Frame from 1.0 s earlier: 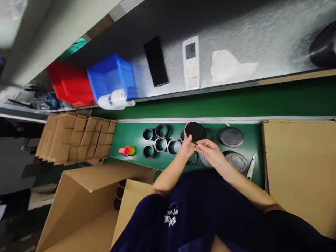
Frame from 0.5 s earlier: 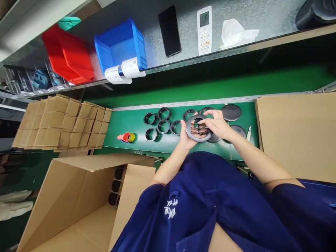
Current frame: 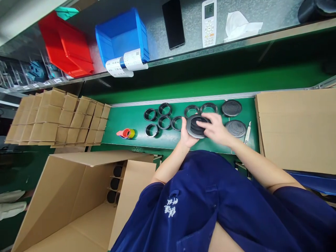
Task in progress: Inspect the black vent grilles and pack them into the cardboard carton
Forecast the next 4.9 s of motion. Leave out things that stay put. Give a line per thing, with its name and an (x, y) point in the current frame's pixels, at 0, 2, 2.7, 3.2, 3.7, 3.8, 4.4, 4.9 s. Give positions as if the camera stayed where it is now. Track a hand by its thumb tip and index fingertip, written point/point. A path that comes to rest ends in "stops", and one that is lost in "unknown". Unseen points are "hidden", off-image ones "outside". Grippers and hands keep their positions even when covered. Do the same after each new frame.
black round vent grille: (198, 127) (117, 181) (123, 190) (128, 186) hidden hidden hidden (124, 189)
black round vent grille: hidden (147, 143) (128, 177) (129, 176) hidden hidden hidden (127, 177)
black round vent grille: (232, 108) (232, 108) (232, 108) (232, 108) (232, 108) (232, 108) (227, 107) (161, 152)
black round vent grille: (236, 129) (236, 129) (236, 129) (236, 129) (236, 129) (236, 129) (240, 151) (193, 149)
left hand: (183, 118)/(199, 116) (127, 179)/(110, 181) (130, 187)/(121, 185) (131, 185)/(129, 182) (112, 183)/(110, 179) (128, 165)/(126, 161) (235, 118)/(239, 102) (169, 162)/(159, 145)
right hand: (204, 130)/(197, 120) (148, 155)/(136, 140) (131, 183)/(124, 175) (131, 181)/(128, 175) (138, 158)/(140, 156) (194, 132)/(199, 125) (234, 154)/(253, 140) (197, 156)/(193, 135)

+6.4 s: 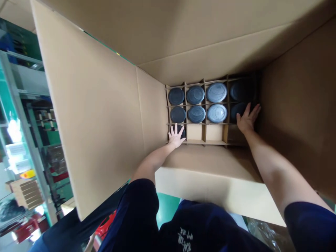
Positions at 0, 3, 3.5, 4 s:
right hand: (235, 114)/(248, 105) outside unknown

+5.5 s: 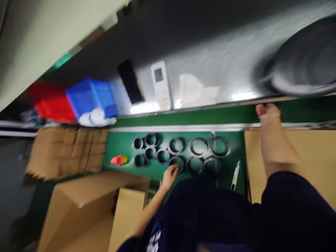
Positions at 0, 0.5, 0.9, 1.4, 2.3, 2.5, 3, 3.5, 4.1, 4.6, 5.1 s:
black round vent grille: hidden (161, 168) (148, 178) (156, 179) (175, 180) (166, 178) (147, 182) (143, 188) (161, 196) (166, 196) (162, 191)
left hand: (179, 171)/(179, 170) (147, 168)/(161, 155) (130, 173)/(146, 162) (139, 170)/(156, 166) (155, 169)/(174, 163) (142, 172)/(166, 164) (123, 182)/(144, 168) (115, 193)/(139, 175) (139, 184)/(162, 179) (144, 183)/(167, 183) (134, 194)/(164, 179)
right hand: (261, 106)/(261, 103) (165, 181)/(169, 178) (150, 178)/(150, 170) (158, 175)/(159, 168) (175, 181)/(174, 173) (180, 181)/(179, 172) (153, 198)/(157, 189) (147, 201)/(152, 194) (162, 197)/(161, 188) (176, 195)/(175, 187) (161, 205)/(168, 196)

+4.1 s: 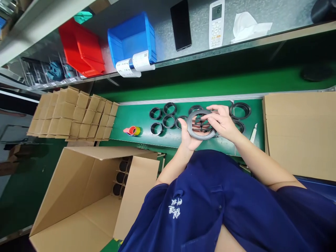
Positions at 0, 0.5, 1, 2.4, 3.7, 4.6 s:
black round vent grille: (202, 125) (208, 123) (206, 117) (205, 114) (202, 111) (197, 111)
black plastic ring: (236, 127) (236, 127) (236, 127) (236, 127) (236, 127) (243, 129)
left hand: (179, 117)/(202, 111) (185, 115)/(210, 111) (177, 121)/(207, 108) (178, 118)/(207, 108) (182, 109)/(199, 106) (176, 110)/(196, 108)
right hand: (208, 118)/(201, 119) (224, 113)/(218, 114) (207, 125)/(209, 125) (206, 123)/(208, 126) (207, 116)/(204, 116) (250, 131)/(250, 132)

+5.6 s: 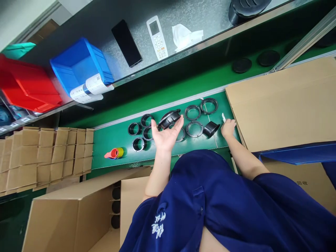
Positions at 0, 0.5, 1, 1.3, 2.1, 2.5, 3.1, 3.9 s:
black plastic ring: (211, 130) (214, 125) (220, 121) stops
white utility knife: (224, 119) (225, 122) (212, 129) (195, 140) (192, 148) (193, 139) (193, 137) (207, 119)
left hand: (154, 120)/(173, 117) (154, 121)/(173, 116) (153, 122)/(174, 116) (150, 122)/(170, 117) (149, 126)/(167, 119) stops

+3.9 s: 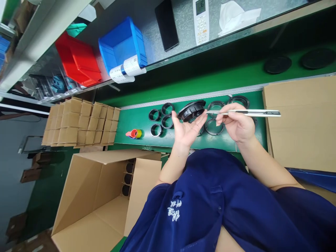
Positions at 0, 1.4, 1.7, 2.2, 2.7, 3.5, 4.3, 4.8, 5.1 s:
black round vent grille: (191, 111) (204, 120) (204, 120) (203, 117) (234, 101) (238, 99) stops
black round vent grille: hidden (266, 64) (266, 64) (266, 64) (266, 64) (261, 58) (213, 113) (206, 122) (212, 111)
left hand: (171, 111)/(192, 108) (189, 114)/(201, 112) (188, 113)/(202, 110) (192, 112)/(204, 110) (203, 111)/(209, 113) (205, 108)/(207, 107) (197, 107)/(212, 105) (194, 117)/(208, 116) (191, 120)/(202, 120)
right hand: (225, 110)/(220, 110) (210, 116)/(202, 117) (218, 110)/(203, 113) (207, 131)/(201, 114) (224, 109)/(233, 93) (253, 54)/(251, 65) (217, 105)/(210, 111) (208, 133)/(204, 122) (205, 123)/(208, 106)

